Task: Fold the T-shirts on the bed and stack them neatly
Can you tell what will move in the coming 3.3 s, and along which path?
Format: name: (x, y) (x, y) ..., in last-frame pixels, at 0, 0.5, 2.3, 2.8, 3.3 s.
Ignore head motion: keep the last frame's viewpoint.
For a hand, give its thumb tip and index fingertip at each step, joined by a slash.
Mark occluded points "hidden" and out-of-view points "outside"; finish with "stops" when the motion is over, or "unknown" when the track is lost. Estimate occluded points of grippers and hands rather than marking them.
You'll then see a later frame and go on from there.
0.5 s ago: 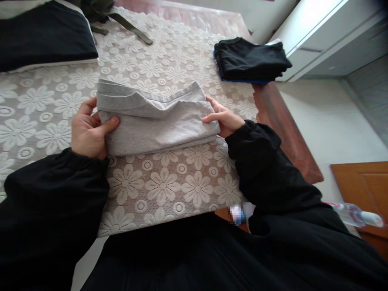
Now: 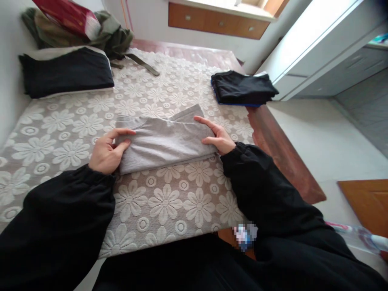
gray T-shirt: (165, 141) (183, 127) (234, 83) (252, 78) (252, 78)
left hand: (132, 141)/(131, 133) (137, 142)/(131, 125) (136, 140)/(139, 136) (137, 145)/(142, 138) (134, 147)/(139, 138)
right hand: (200, 140)/(191, 117) (211, 113)/(202, 85) (250, 52)/(251, 49) (206, 76)/(208, 73) (104, 76)/(111, 81)

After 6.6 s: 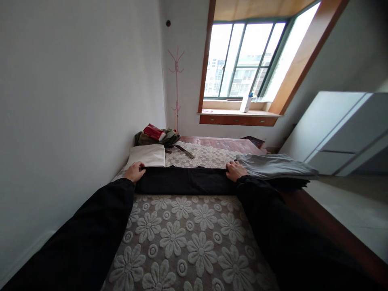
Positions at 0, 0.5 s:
left hand: (147, 168)/(144, 167) (122, 175)/(124, 178)
right hand: (226, 172)/(225, 171) (253, 194)/(254, 193)

